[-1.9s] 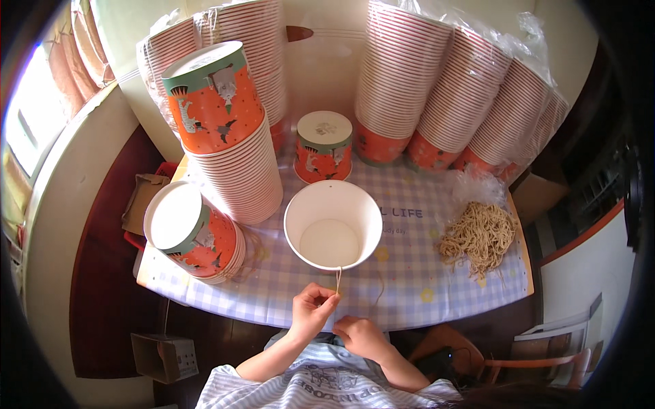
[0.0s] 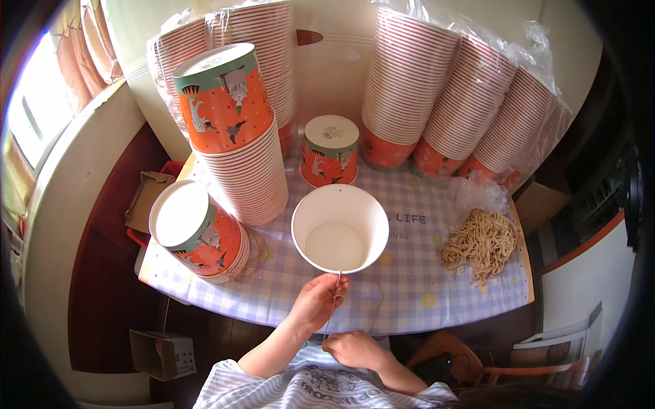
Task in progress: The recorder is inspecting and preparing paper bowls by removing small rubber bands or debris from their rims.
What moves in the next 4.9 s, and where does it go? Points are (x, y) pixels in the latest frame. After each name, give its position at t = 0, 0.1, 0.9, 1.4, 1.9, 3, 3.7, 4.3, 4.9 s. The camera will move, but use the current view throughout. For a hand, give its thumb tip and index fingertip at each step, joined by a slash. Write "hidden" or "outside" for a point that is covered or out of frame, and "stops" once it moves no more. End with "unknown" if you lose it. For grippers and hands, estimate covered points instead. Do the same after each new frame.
orange paper bucket with white interior: (340, 229) (340, 229) (340, 229) (340, 229) (340, 229) (343, 232) (370, 247) (369, 255) (376, 238)
piece of tan twine: (334, 302) (333, 302) (330, 303) (330, 304) (331, 304) (405, 308) (408, 291) (338, 273) (357, 273)
left hand: (333, 276)/(341, 277) (331, 276)/(339, 279) (336, 278)/(338, 274) (337, 281)/(343, 282) (340, 276)/(344, 277) (317, 269)/(321, 264) (394, 293)/(393, 280) (298, 249)/(297, 245) (311, 238)/(309, 230)
right hand: (330, 348)/(328, 349) (330, 348)/(327, 347) (326, 347)/(330, 347) (325, 347)/(329, 347) (337, 347)/(332, 347) (464, 370)/(438, 376) (478, 253)/(453, 278) (353, 236)/(362, 221) (344, 258)/(351, 256)

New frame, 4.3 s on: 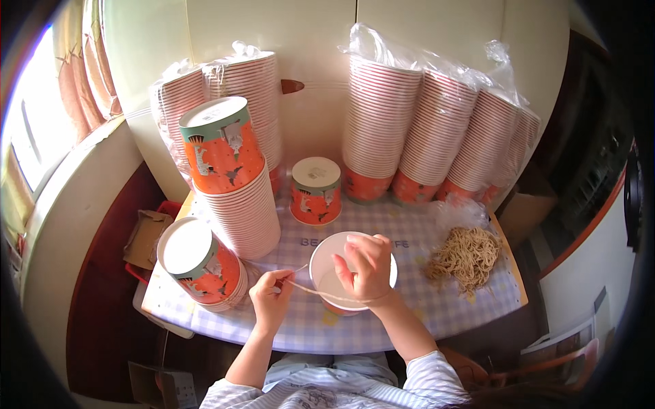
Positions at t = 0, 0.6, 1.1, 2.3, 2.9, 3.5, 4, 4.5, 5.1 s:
orange paper bucket with white interior: (351, 273) (360, 262) (375, 254) (378, 252) (378, 251) (377, 253) (371, 256) (371, 260) (365, 264)
piece of tan twine: (327, 296) (345, 294) (387, 265) (388, 271) (388, 271) (388, 272) (374, 259) (372, 259) (364, 259)
left hand: (291, 276)/(289, 272) (302, 266)/(299, 260) (349, 246)/(348, 238) (352, 254)/(349, 249) (353, 256)/(352, 250) (351, 257)/(350, 250) (346, 261)/(347, 263) (348, 270)/(350, 265) (348, 272)/(349, 270)
right hand: (336, 258)/(340, 244) (332, 281)/(338, 280) (369, 252)/(372, 242) (366, 257)/(368, 249) (364, 252)/(361, 246) (362, 255)/(361, 250) (361, 264)/(359, 261) (366, 265)/(363, 263) (364, 270)/(364, 269)

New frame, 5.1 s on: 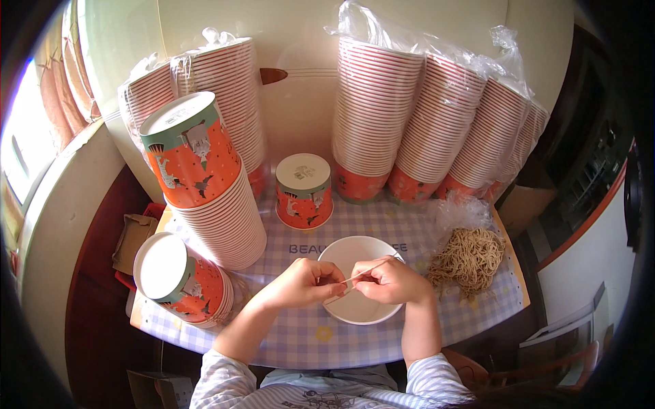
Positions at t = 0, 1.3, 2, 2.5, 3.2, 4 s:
orange paper bucket with white interior: (361, 280) (363, 280) (370, 257) stops
piece of tan twine: (360, 275) (333, 277) (342, 260) (346, 269) (348, 268) (350, 273)
left hand: (342, 290)/(343, 287) (335, 285)/(329, 286) (341, 260)/(336, 259) (340, 270)/(339, 266) (344, 272)/(343, 267) (350, 270)/(344, 271)
right hand: (361, 287)/(360, 286) (341, 289)/(341, 273) (346, 263)/(348, 257) (352, 269)/(357, 264) stops

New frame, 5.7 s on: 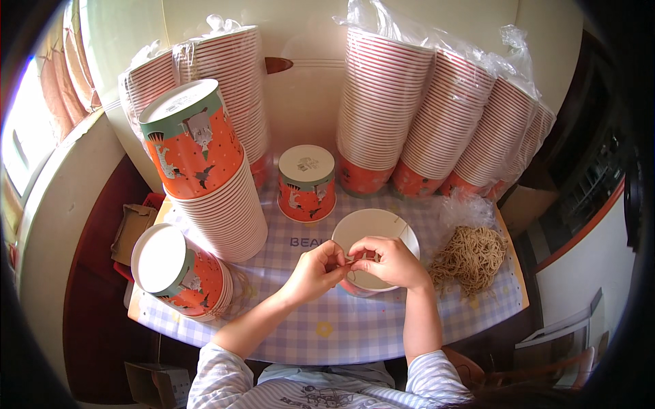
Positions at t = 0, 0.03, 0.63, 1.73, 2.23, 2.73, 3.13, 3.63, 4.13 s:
left hand: (348, 268)/(341, 264) (348, 268)/(341, 264) (350, 263)/(352, 259) (346, 259)/(346, 259) (345, 259)/(347, 258) (349, 273)/(349, 265) (347, 263)/(347, 264) (340, 256)/(338, 256) (331, 247)/(325, 242)

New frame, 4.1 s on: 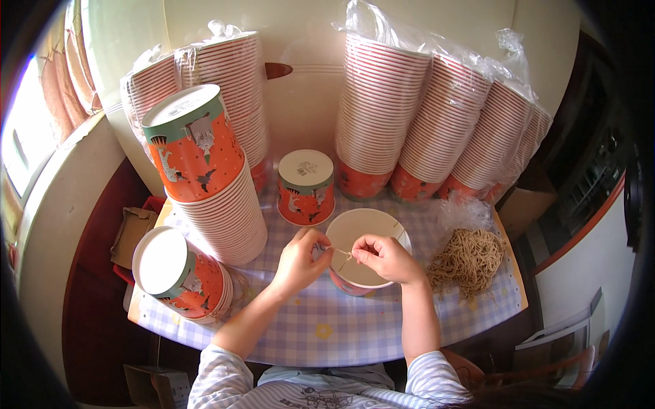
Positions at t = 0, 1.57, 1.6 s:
left hand: (330, 249)/(325, 245) (344, 264)/(343, 260) (344, 264)/(342, 261)

